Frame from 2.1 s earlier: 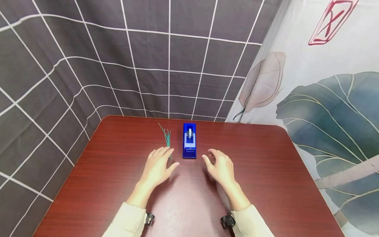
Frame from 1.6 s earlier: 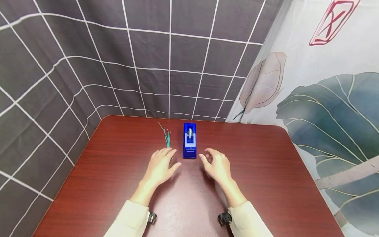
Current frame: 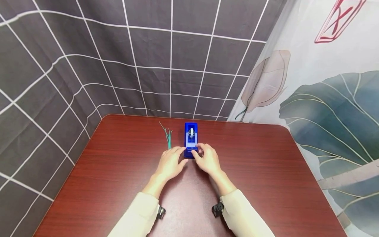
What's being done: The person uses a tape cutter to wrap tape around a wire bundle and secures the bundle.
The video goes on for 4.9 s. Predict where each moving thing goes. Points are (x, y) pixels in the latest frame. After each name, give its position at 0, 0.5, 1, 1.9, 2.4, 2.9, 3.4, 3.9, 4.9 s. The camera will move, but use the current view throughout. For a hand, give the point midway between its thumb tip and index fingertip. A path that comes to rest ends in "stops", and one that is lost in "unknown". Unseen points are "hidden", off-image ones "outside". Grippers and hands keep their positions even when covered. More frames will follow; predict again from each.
clear tape strip: (192, 140) (192, 140) (193, 139) (192, 141) (192, 143) (192, 145) (192, 147) stops
right hand: (196, 150) (194, 148) (194, 142) (193, 148) (193, 151) (193, 155) (193, 156) (193, 157) (193, 160)

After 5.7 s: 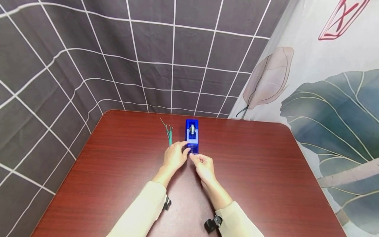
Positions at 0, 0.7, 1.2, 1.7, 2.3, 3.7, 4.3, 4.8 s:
clear tape strip: (192, 146) (192, 148) (193, 148) (193, 149) (193, 150) (193, 152) stops
right hand: (192, 157) (193, 160) (193, 161) (194, 162) (194, 163) (194, 166) (194, 168) (193, 169)

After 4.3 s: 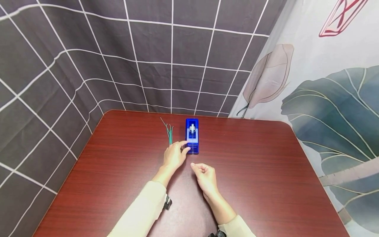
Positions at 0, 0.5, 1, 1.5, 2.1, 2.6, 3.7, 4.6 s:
left hand: (191, 145) (191, 145) (191, 145) (191, 144) (191, 145) (191, 145) (190, 145) (172, 148)
right hand: (193, 167) (193, 169) (194, 170) (193, 171) (194, 172) (194, 174) (193, 177) (195, 178)

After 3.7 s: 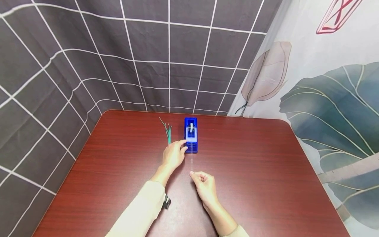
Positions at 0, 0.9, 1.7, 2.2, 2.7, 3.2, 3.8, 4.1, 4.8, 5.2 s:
green wire bundle: (169, 135) (170, 136) (168, 137) (167, 137) (167, 137) (165, 145) (158, 157) (166, 162) (191, 161) (198, 163)
left hand: (189, 144) (171, 147) (166, 148) (165, 147) (163, 148) (154, 154) (144, 163) (154, 166) (179, 163) (185, 166)

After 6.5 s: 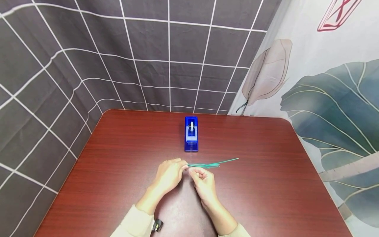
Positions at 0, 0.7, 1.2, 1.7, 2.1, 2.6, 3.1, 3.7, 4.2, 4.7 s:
right hand: (191, 171) (191, 170) (191, 170) (192, 168) (191, 168) (191, 165) (194, 159) (198, 168) (196, 165) (196, 164)

